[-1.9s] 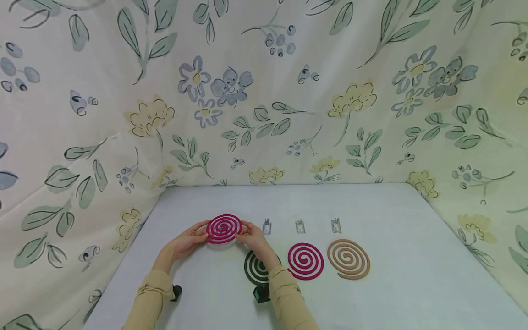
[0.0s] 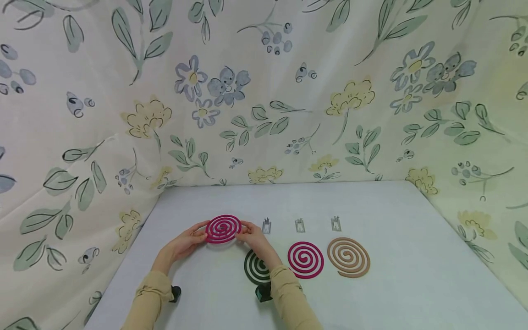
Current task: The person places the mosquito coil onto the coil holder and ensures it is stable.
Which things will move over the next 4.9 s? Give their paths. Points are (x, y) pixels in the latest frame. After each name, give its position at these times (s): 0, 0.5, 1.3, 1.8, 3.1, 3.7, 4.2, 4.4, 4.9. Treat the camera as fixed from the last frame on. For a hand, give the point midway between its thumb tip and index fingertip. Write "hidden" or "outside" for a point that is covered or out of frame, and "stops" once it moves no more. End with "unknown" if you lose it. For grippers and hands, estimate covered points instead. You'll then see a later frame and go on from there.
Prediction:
left hand: (206, 229) (207, 230) (207, 230) (206, 229) (200, 232) (195, 222) (220, 220) (233, 228) (251, 252)
right hand: (236, 230) (237, 229) (237, 230) (237, 230) (239, 232) (257, 236) (276, 243) (280, 246) (283, 260)

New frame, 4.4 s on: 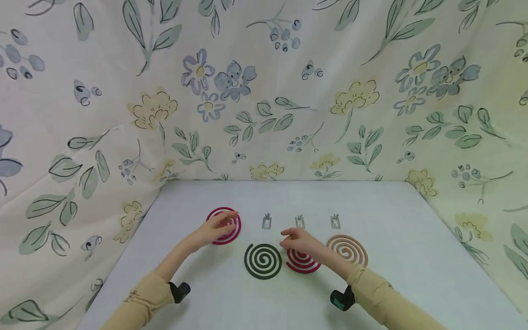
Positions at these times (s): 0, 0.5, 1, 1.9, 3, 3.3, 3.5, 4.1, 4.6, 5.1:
dark green spiral mosquito coil: (263, 260) (263, 260) (263, 260) (264, 260) (264, 247) (264, 238) (264, 231) (267, 218) (269, 209) (268, 203)
left hand: (235, 222) (252, 246) (253, 255) (251, 260) (251, 250) (251, 240) (252, 234) (251, 223) (251, 215) (253, 210)
right hand: (281, 241) (283, 255) (281, 265) (278, 264) (277, 249) (279, 237) (281, 231) (282, 220) (284, 212) (282, 207)

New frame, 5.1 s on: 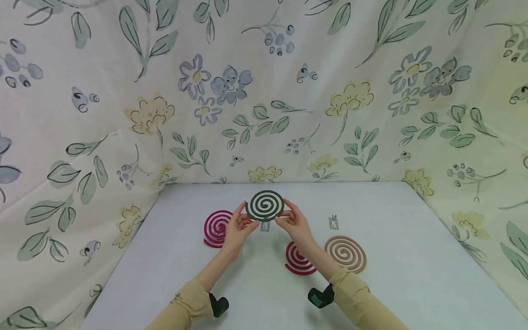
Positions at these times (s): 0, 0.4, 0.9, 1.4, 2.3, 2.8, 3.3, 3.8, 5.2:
dark green spiral mosquito coil: (266, 205) (267, 205) (267, 208) (267, 211) (267, 213) stops
right hand: (279, 209) (281, 209) (280, 213) (279, 216) (278, 219) stops

